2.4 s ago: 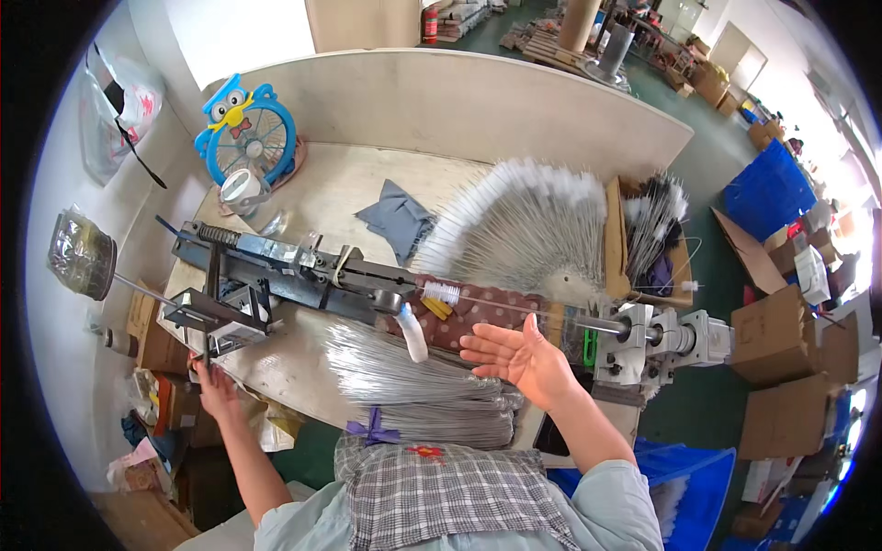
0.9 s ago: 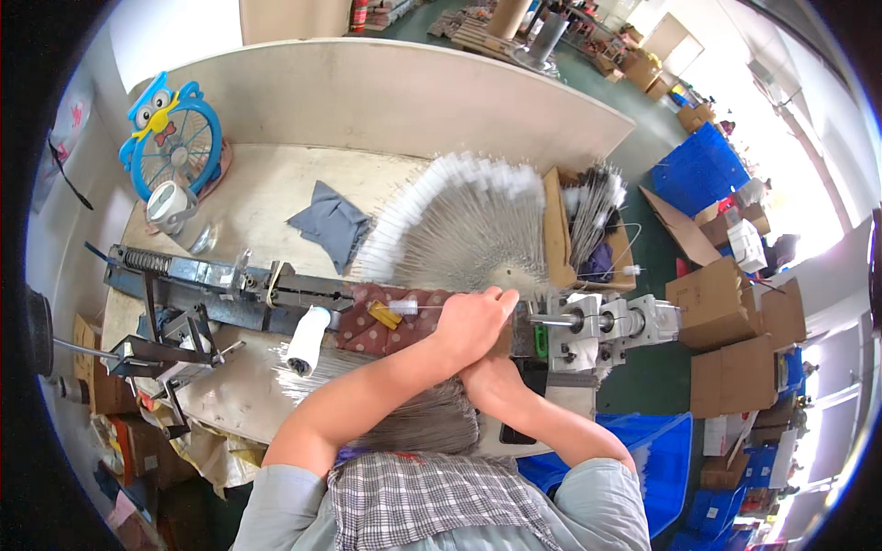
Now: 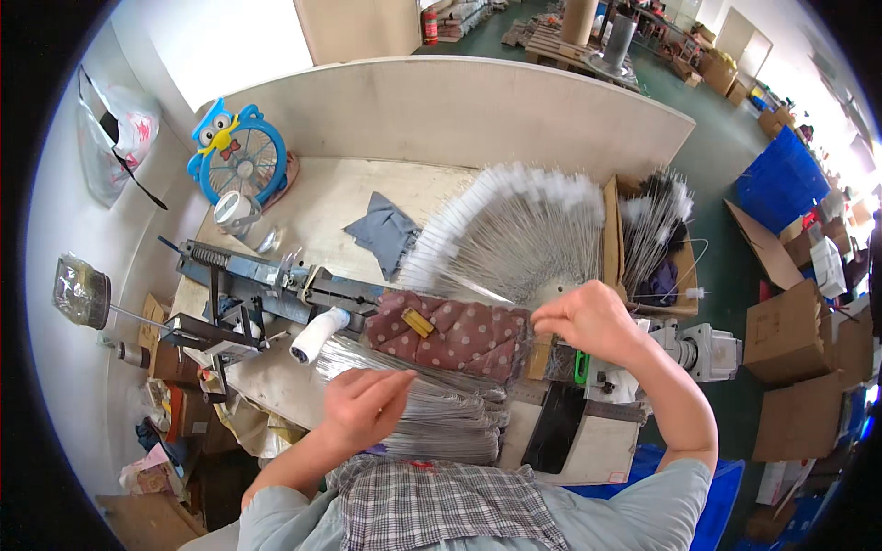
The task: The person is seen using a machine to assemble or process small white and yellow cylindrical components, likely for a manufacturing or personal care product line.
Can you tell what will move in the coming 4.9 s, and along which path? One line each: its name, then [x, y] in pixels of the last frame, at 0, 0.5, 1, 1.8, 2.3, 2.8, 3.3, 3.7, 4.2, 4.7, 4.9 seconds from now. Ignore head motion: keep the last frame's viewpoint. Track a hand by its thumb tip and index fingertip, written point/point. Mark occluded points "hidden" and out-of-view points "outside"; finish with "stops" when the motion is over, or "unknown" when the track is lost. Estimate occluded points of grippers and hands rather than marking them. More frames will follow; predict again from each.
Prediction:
yellow bristle clip: [418, 322] [418, 322] [418, 322] [418, 344] [432, 354] [469, 317] [420, 291] [429, 316] hidden hidden hidden
white clamp lever: [318, 335] [318, 335] [387, 352] stops
white-bristled wire brush: hidden hidden hidden hidden hidden [460, 316] [407, 303] [422, 307] [415, 305] stops
left hand: [402, 389]/[408, 376] [394, 375]/[397, 363] [403, 343]/[388, 359] [319, 342]/[326, 340] [277, 343]/[284, 345] [446, 326]/[455, 329] [398, 313]/[406, 316] [401, 317]/[419, 324] [395, 313]/[405, 311] stops
right hand: [543, 330]/[538, 321] [431, 326]/[439, 318] [393, 309]/[404, 309] [423, 352]/[427, 341] [445, 357]/[442, 344] [481, 324]/[479, 309] [435, 303]/[435, 292] [427, 309]/[430, 300] [417, 318]/[412, 300] [421, 322]/[417, 307] [425, 323]/[419, 306]

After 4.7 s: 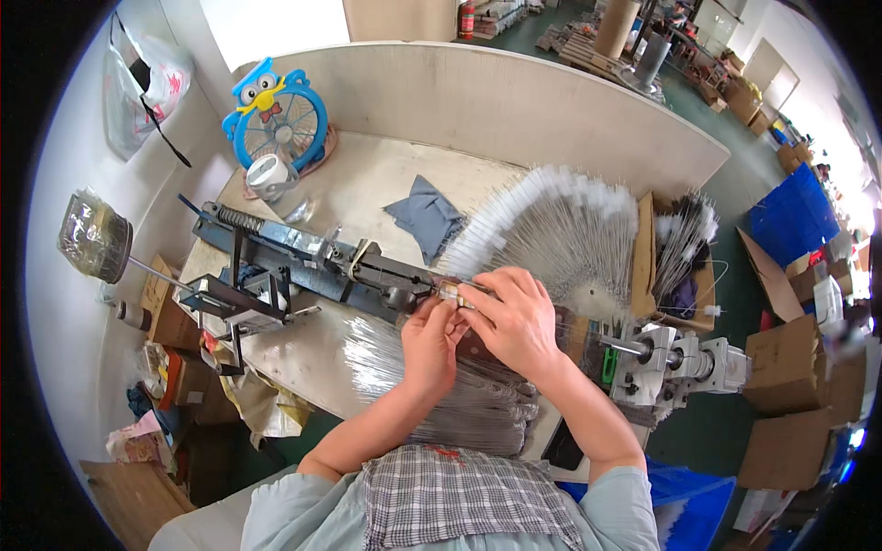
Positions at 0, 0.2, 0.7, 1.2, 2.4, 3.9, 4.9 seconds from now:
white-bristled wire brush: [451, 293] [456, 292] [461, 294] [468, 295] [465, 299] [480, 302] [475, 321]
left hand: [449, 303]/[450, 299] [450, 301]/[454, 296] [454, 303]/[457, 297] [447, 301]/[452, 298] [427, 299]/[453, 296] [362, 333]/[375, 324] [538, 330]/[537, 325]
right hand: [472, 310]/[471, 295] [476, 311]/[474, 294] [481, 312]/[478, 295] [470, 311]/[470, 288] [494, 322]/[497, 305] [530, 384]/[526, 376] [594, 308]/[591, 295]

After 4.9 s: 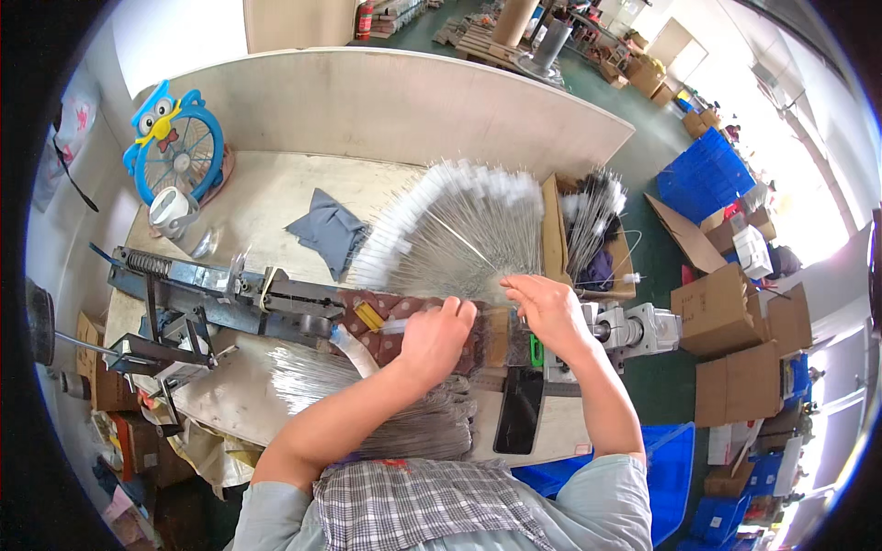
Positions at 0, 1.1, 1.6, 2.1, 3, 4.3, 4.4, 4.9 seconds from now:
yellow bristle clip: [368, 317] hidden hidden [363, 313] [414, 313] [390, 305] [387, 305] [379, 303]
white clamp lever: [356, 351] [327, 349] [359, 348] [346, 344] stops
white-bristled wire brush: hidden hidden hidden hidden [275, 353] [360, 308] [359, 309] [366, 306]
left hand: [460, 325]/[458, 320] [334, 341]/[368, 360] [365, 344]/[351, 362] [366, 357]/[353, 348] [280, 361]/[288, 364] [340, 306]/[376, 307] [345, 310]/[369, 310] [365, 313]/[370, 306]
right hand: [512, 295]/[507, 283] [364, 313]/[367, 306] [367, 311]/[368, 307] [367, 321]/[373, 310] [430, 319]/[427, 302] [381, 315]/[383, 294] [372, 320]/[374, 292] [399, 320]/[393, 305]

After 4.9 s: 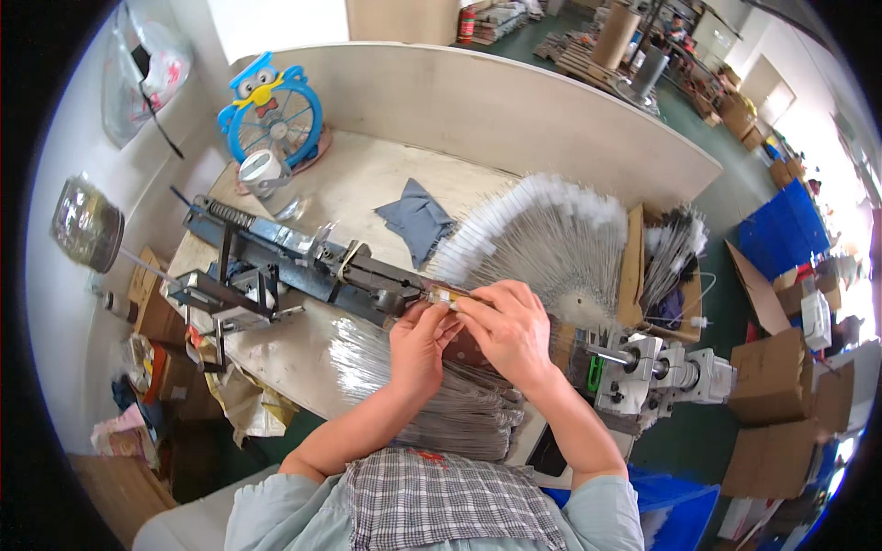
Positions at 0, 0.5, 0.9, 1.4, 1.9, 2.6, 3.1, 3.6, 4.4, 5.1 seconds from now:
yellow bristle clip: [452, 299] hidden hidden hidden [454, 297] [447, 328] stops
white clamp lever: [413, 330] [413, 330] [413, 330] [413, 330] [413, 330] [413, 330] [413, 330] [429, 342] [334, 303] [334, 303]
black cutter crank handle: [214, 366] [214, 366] [214, 366] [214, 366] [214, 366] [214, 366] [199, 342] [211, 366] stops
white-bristled wire brush: [441, 296] [447, 301] [438, 298] [440, 300] [441, 300] [461, 304] [461, 304] [461, 304] [461, 304] hidden
left hand: [437, 304]/[443, 299] [442, 309]/[445, 304] [434, 304]/[443, 300] [439, 307]/[445, 300] [413, 299]/[441, 295] [412, 322]/[427, 317] [188, 338]/[199, 339] [400, 341]/[406, 334] [524, 364]/[528, 354] [480, 332]/[475, 337]
right hand: [469, 318]/[467, 302] [466, 318]/[473, 291] [461, 316]/[459, 296] [466, 319]/[467, 300] [470, 317]/[475, 295] [477, 365]/[480, 355] [488, 382]/[491, 381] [507, 389]/[499, 381] [614, 316]/[615, 309] [468, 320]/[469, 313]

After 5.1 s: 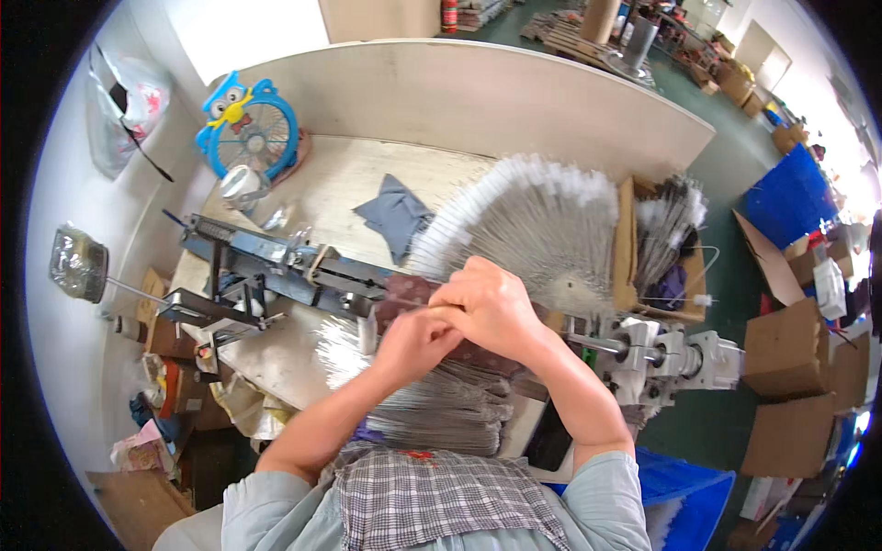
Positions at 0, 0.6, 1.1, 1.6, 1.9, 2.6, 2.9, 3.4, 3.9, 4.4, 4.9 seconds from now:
yellow bristle clip: [428, 324] [428, 324] [415, 332] [434, 330] [448, 330] [454, 334] [458, 342] [496, 325] [431, 293] [425, 304] hidden
white clamp lever: [367, 335] [401, 342] [380, 328] [388, 337] [388, 337] [388, 337] [388, 337] [388, 337] hidden hidden hidden
white-bristled wire brush: hidden hidden hidden hidden hidden hidden [316, 329] [481, 317] [419, 297] stops
left hand: [457, 327]/[453, 332] [409, 329]/[391, 348] [405, 341]/[395, 340] [265, 332]/[277, 336] [231, 370]/[220, 368] [289, 321]/[300, 325] [304, 333]/[311, 341] [470, 322]/[481, 321] [411, 306]/[426, 310] [386, 300]/[413, 298] [411, 308]/[415, 302]
right hand: [437, 316]/[438, 309] [403, 299]/[408, 294] [428, 327]/[418, 313] [437, 337]/[442, 329] [454, 334]/[450, 323] [460, 334]/[455, 325] [480, 338]/[462, 321] [505, 327]/[501, 315] [431, 298]/[435, 291] [417, 312]/[421, 287] [438, 314]/[434, 300]

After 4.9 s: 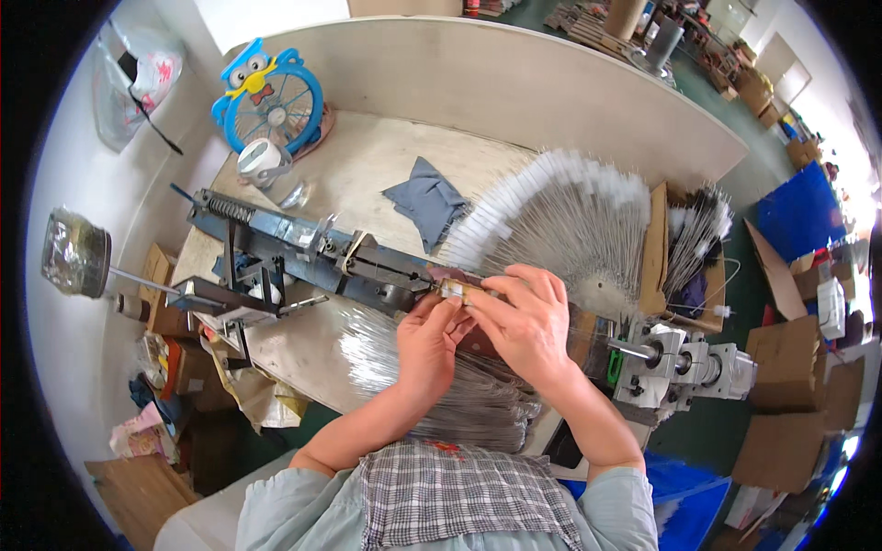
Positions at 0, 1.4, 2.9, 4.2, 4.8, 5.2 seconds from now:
white-bristled wire brush: [452, 289] [459, 288] [460, 290] [460, 290] [474, 299] hidden
thin folded metal wire: hidden hidden hidden hidden [551, 249] [530, 316]
left hand: [451, 300]/[455, 294] [453, 297]/[456, 288] [418, 294]/[454, 290] [409, 293]/[441, 321] [522, 322]/[527, 313] [521, 327]/[512, 317]
right hand: [481, 309]/[480, 294] [478, 310]/[479, 291] [505, 319]/[505, 306] [542, 383]/[533, 366] [612, 310]/[614, 297] [544, 325]/[549, 315]

